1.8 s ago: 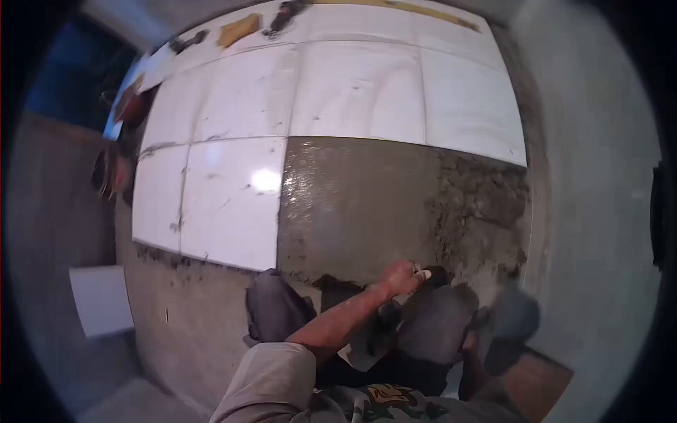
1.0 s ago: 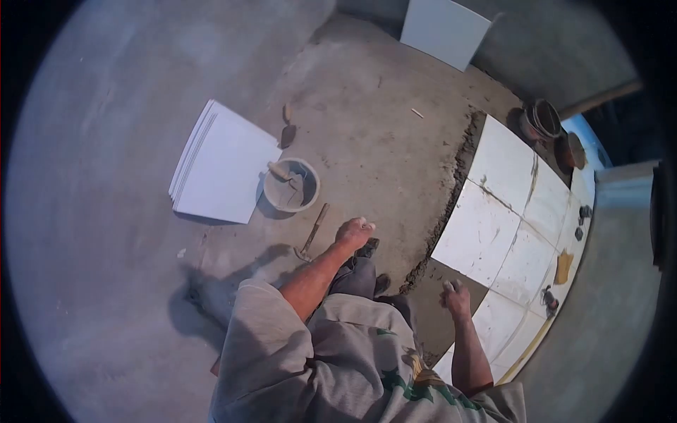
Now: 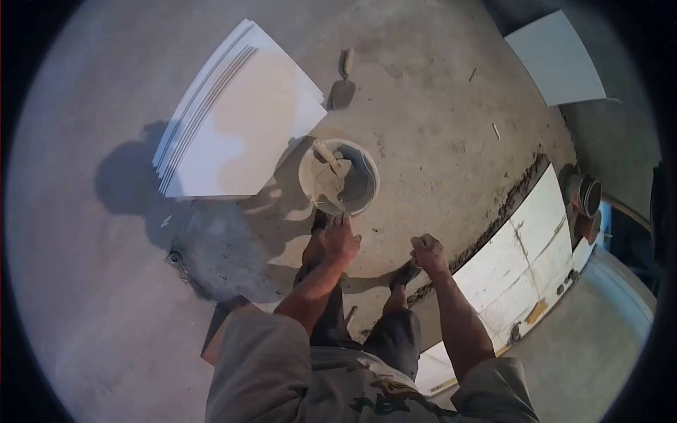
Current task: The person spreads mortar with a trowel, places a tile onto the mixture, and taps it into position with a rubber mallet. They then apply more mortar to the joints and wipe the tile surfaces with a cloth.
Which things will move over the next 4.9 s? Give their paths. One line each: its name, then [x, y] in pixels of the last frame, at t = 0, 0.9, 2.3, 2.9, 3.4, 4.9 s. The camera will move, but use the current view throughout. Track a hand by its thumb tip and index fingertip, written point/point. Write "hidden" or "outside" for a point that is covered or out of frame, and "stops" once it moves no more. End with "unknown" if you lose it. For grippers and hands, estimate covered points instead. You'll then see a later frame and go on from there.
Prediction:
pale cement bucket: [338, 178] [388, 269] [419, 296] [473, 234] [470, 226] [479, 255]
cement-coated trowel: [332, 162] [399, 260] [411, 296] [472, 237] [456, 233] [441, 235]
left hand: [362, 240]/[350, 216] [381, 334]/[374, 322] [447, 296]/[441, 282] [472, 242]/[474, 226] [473, 218]/[468, 215] [491, 255]/[492, 247]
right hand: [413, 240]/[414, 246] [393, 347]/[403, 338] [435, 332]/[430, 329] [471, 264]/[471, 258] [475, 251]/[473, 251] [454, 268]/[453, 264]

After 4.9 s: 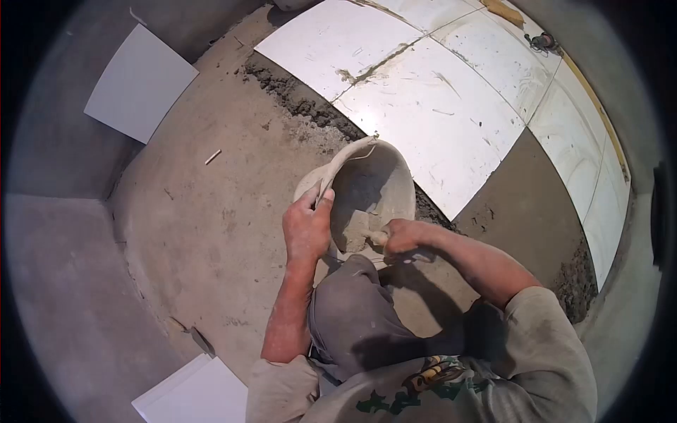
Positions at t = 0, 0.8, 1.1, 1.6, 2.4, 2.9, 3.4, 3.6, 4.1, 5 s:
pale cement bucket: [360, 201] [337, 195] [314, 205] [313, 210] [313, 210] [313, 210] [313, 210] [313, 210] [313, 210] [306, 206]
cement-coated trowel: [370, 237] [358, 211] [399, 212] [559, 251] [535, 242] [562, 232] [551, 290] [564, 282] [538, 283] [564, 229]
left hand: [330, 193]/[321, 184] [280, 187]/[277, 191] [245, 206]/[248, 217] [264, 215]/[239, 204] [512, 332]/[501, 316] [515, 334]/[506, 319] [539, 316]/[530, 302] [534, 318]/[525, 303] [517, 318]/[506, 305] [264, 203]/[236, 203]
right hand: [395, 255]/[392, 249] [387, 241]/[388, 233] [428, 258]/[424, 250] [549, 280]/[549, 282] [533, 261]/[534, 264] [554, 245]/[554, 247] [544, 311]/[542, 311] [553, 298]/[551, 300] [540, 302]/[538, 297] [557, 268]/[559, 261]

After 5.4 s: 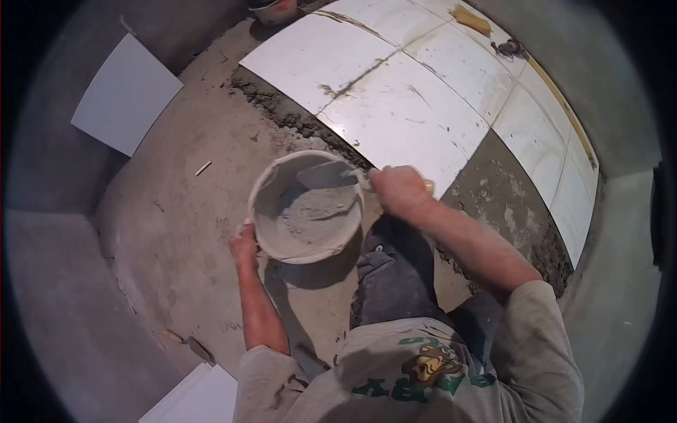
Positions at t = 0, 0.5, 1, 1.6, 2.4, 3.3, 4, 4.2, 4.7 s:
pale cement bucket: [307, 207] [336, 201] [327, 199] [293, 206] [263, 202] [283, 206] [283, 206] [284, 205] [292, 203]
cement-coated trowel: [349, 177] [370, 209] [383, 196] [445, 164] [513, 221] [472, 167] [467, 191] [475, 172] [449, 217]
left hand: [249, 218]/[253, 227] [295, 200]/[290, 200] [269, 191]/[272, 198] [242, 226]/[250, 229] [273, 246]/[258, 251] [284, 242]/[280, 257] [281, 243]/[278, 260] [282, 244]/[280, 260] [286, 247]/[293, 256]
right hand: [385, 190]/[385, 183] [368, 221]/[373, 216] [409, 213]/[408, 210] [499, 205]/[501, 204] [530, 222]/[528, 224] [499, 176]/[498, 179] [494, 203]/[495, 208] [495, 185]/[494, 189] [489, 236]/[489, 234]

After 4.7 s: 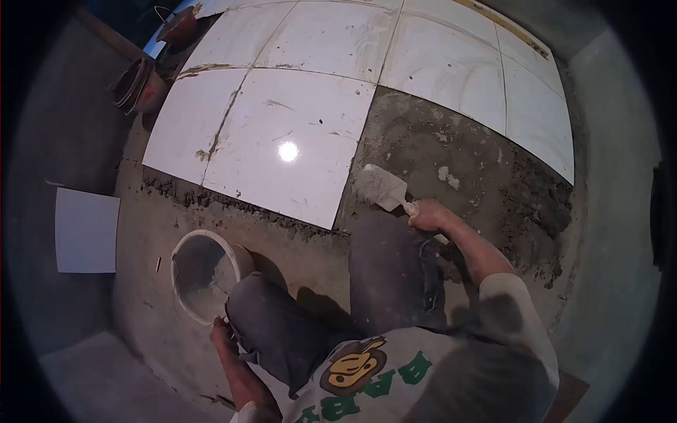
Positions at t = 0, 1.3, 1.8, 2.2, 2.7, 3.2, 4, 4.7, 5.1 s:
pale cement bucket: [209, 275] [203, 275] [207, 277] [202, 281] [197, 295] stops
cement-coated trowel: [395, 198] [503, 250] [482, 186] [236, 268] [213, 315] stops
large white tile with brown back: [571, 393] [571, 393] [571, 393] [571, 393] [571, 393] [571, 393] outside outside outside
left hand: [214, 316]/[225, 319] [206, 314]/[210, 313] [204, 311]/[207, 309] [204, 313]/[206, 314] [166, 293]/[165, 293] [394, 231]/[399, 207] [571, 371]/[568, 360] [581, 391]/[578, 377] [581, 382]/[575, 374]
right hand: [411, 223]/[416, 217] [498, 277]/[503, 275] [476, 232]/[488, 227] [205, 303]/[218, 285] [371, 241]/[391, 223] [505, 374]/[508, 373] outside outside outside

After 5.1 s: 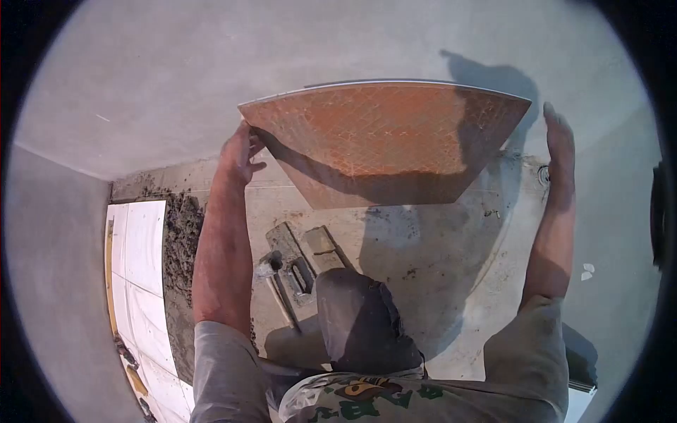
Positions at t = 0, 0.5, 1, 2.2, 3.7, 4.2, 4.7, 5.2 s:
large white tile with brown back: [383, 146] [379, 147] [390, 228] [239, 309] [217, 350] [218, 347] stops
left hand: [243, 117]/[257, 127] [242, 144]/[260, 142] [262, 225]/[284, 232] [192, 372]/[204, 373] [217, 403]/[227, 404] [217, 403]/[227, 403] [218, 402]/[228, 404] [217, 403]/[221, 401]
right hand: [542, 104]/[539, 106] [517, 117]/[498, 122] [527, 183]/[515, 186] [347, 252]/[350, 256] [205, 310]/[212, 310] [205, 310]/[212, 310] [205, 310]/[212, 310] [206, 317]/[209, 315]

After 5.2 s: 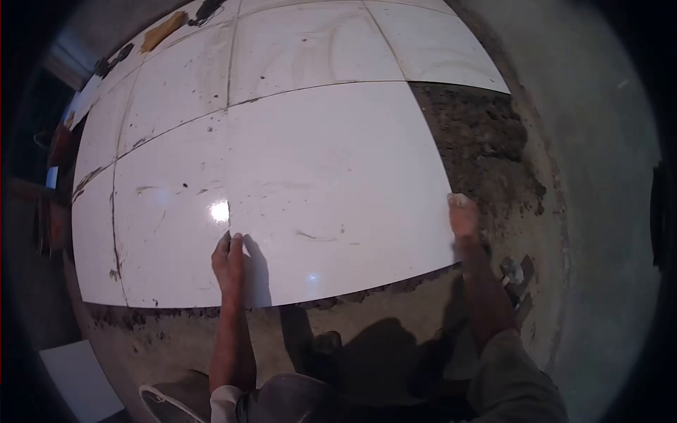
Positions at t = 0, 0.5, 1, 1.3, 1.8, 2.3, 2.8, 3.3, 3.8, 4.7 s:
rubber mallet with wooden handle: [511, 274] [511, 274] [511, 274] [511, 274] [511, 274] [511, 274] [511, 274] [505, 286] [514, 280] [415, 154]
left hand: [238, 235]/[236, 233] [238, 240]/[237, 241] [239, 238]/[237, 240] [243, 238]/[236, 240] [123, 223]/[112, 203] [231, 273]/[220, 263] [303, 255]/[292, 231] [370, 204]/[353, 179] [353, 170]/[325, 150] [315, 156]/[276, 148]
right hand: [453, 201]/[448, 201] [444, 198]/[445, 201] [444, 196]/[444, 207] [443, 196]/[445, 209] [528, 106]/[531, 93] [526, 285]/[529, 272] [512, 297]/[514, 297] [482, 297]/[482, 303] [498, 298]/[497, 302] [436, 203]/[442, 210]

